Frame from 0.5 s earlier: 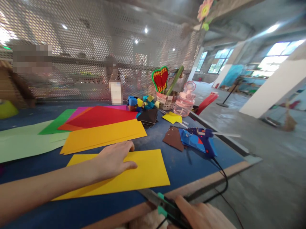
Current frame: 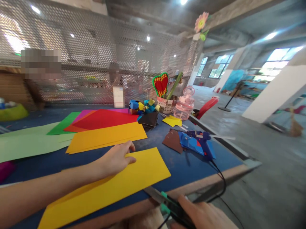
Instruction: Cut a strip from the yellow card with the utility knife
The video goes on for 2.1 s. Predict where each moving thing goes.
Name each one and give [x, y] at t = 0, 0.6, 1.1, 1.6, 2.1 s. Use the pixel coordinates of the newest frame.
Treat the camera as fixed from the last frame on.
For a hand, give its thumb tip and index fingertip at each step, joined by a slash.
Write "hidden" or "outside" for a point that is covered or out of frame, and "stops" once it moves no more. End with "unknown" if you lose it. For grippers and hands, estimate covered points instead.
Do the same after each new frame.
yellow card sheet: [112, 183] [123, 180] [125, 180] stops
left hand: [134, 157]/[133, 152] [141, 152]/[140, 150] [149, 167]/[162, 162] [154, 175]/[167, 169] [154, 174]/[167, 167]

